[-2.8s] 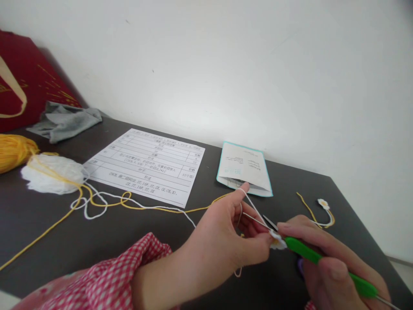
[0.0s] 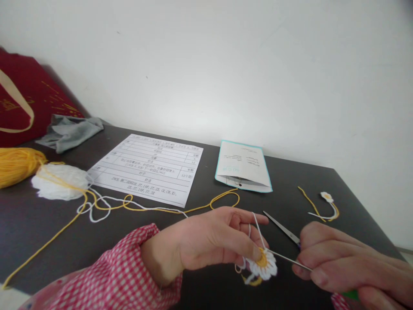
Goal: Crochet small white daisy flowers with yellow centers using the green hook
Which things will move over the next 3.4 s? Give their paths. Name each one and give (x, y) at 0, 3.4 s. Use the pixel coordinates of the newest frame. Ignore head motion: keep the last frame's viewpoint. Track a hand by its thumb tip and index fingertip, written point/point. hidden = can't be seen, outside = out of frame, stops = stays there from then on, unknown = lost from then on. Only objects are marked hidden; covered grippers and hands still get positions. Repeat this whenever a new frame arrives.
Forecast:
unfinished white and yellow crochet daisy: (263, 262) (254, 277)
left hand: (273, 269)/(277, 226) (256, 279)/(289, 246)

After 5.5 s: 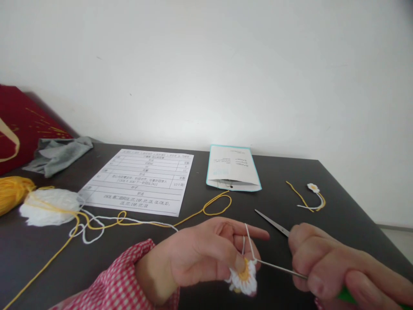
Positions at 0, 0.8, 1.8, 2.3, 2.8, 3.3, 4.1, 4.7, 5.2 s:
green-handled crochet hook: (344, 294) (318, 247) (321, 250) (321, 250) (320, 254) (314, 238) (319, 259) (306, 252) (307, 252)
unfinished white and yellow crochet daisy: (243, 276) (247, 272) (242, 244) (243, 245) (244, 246) (249, 250) (255, 256) (255, 242) (254, 233)
left hand: (247, 282)/(273, 239) (256, 278)/(271, 227) (254, 231)/(257, 207) (258, 237)/(257, 207) (259, 236)/(256, 204) (270, 242)/(255, 202) (276, 253)/(252, 199) (275, 252)/(246, 195) (271, 255)/(244, 190)
right hand: (352, 274)/(316, 294) (306, 216)/(302, 257) (313, 218)/(301, 254) (316, 220)/(302, 254) (319, 222)/(301, 255) (302, 208)/(299, 241) (305, 226)/(294, 261) (267, 252)/(280, 251) (260, 238)/(282, 241)

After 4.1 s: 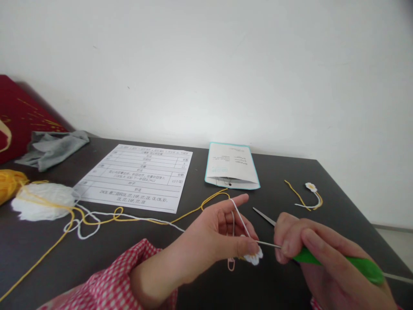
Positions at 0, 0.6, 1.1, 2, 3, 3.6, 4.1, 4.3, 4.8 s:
green-handled crochet hook: (318, 258) (304, 251) (305, 251) (299, 245) (292, 233) (320, 255) (312, 245) (312, 256) (291, 230)
unfinished white and yellow crochet daisy: (253, 254) (253, 240) (252, 231) (252, 236) (267, 260) (266, 264) (263, 258) (257, 244) (263, 255)
left hand: (274, 252)/(251, 197) (273, 250)/(244, 193) (270, 254)/(243, 188) (251, 231)/(246, 194) (277, 272)/(242, 198) (277, 284)/(248, 206) (275, 263)/(243, 201) (269, 253)/(231, 195) (271, 261)/(250, 214)
right hand: (304, 225)/(293, 260) (265, 251)/(278, 250) (258, 236)/(280, 239) (258, 234)/(281, 237) (289, 197)/(288, 249) (320, 220)/(309, 278) (314, 213)/(298, 263) (300, 225)/(276, 256) (288, 198)/(284, 249)

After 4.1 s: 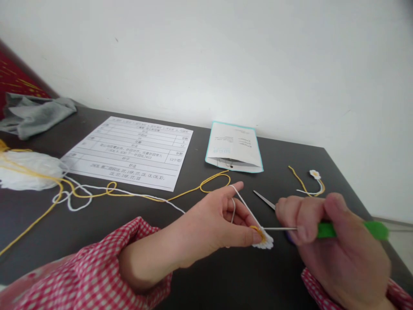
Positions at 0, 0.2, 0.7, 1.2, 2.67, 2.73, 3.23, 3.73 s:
green-handled crochet hook: (330, 230) (327, 241) (301, 213) (346, 246) hidden hidden (351, 248) (348, 273)
unfinished white and yellow crochet daisy: (263, 239) (257, 225) (264, 236) (264, 241) (262, 232) (262, 232) (264, 245) (257, 232)
left hand: (279, 245)/(244, 183) (272, 234)/(232, 176) (276, 243)/(251, 196) (283, 245)/(251, 194) (273, 234)/(259, 198) (274, 236)/(259, 198) (278, 243)/(261, 197) (275, 232)/(252, 187)
right hand: (338, 195)/(309, 247) (318, 208)/(281, 238) (301, 180)/(290, 232) (355, 208)/(322, 262) unknown

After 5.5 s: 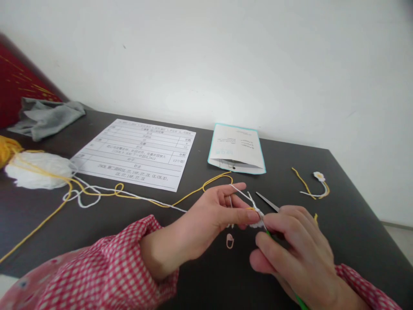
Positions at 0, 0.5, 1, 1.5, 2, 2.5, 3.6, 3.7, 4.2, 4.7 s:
green-handled crochet hook: (283, 263) (316, 262) (362, 261) (316, 284) (306, 266) hidden (376, 268) (369, 261) (292, 264) (371, 266)
unfinished white and yellow crochet daisy: (257, 218) (263, 239) (263, 246) (259, 224) (261, 233) (263, 245) (258, 271) (258, 271) (260, 230) (258, 247)
left hand: (274, 219)/(253, 186) (277, 243)/(271, 206) (272, 247)/(276, 214) (278, 229)/(253, 184) (284, 237)/(263, 194) (280, 250)/(277, 209) (269, 273)/(297, 240) (268, 274)/(297, 241) (278, 231)/(265, 196) (267, 251)/(286, 222)

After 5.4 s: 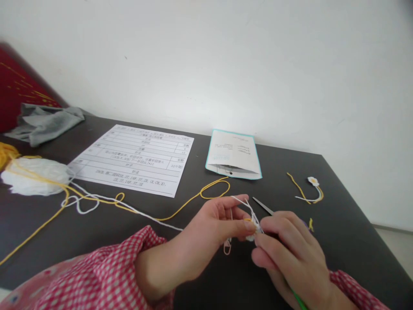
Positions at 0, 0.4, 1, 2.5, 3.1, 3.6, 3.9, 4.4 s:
green-handled crochet hook: (284, 281) (305, 273) (349, 255) hidden (306, 245) (312, 238) (307, 233) (304, 228)
unfinished white and yellow crochet daisy: (252, 230) (255, 251) (250, 259) (252, 249) (252, 225) (254, 228) (257, 231) (263, 227)
left hand: (268, 228)/(257, 200) (260, 253)/(279, 225) (253, 256)/(289, 232) (257, 251)/(279, 221) (269, 221)/(253, 192) (265, 216)/(256, 193) (261, 217)/(255, 195) (253, 214)/(250, 186)

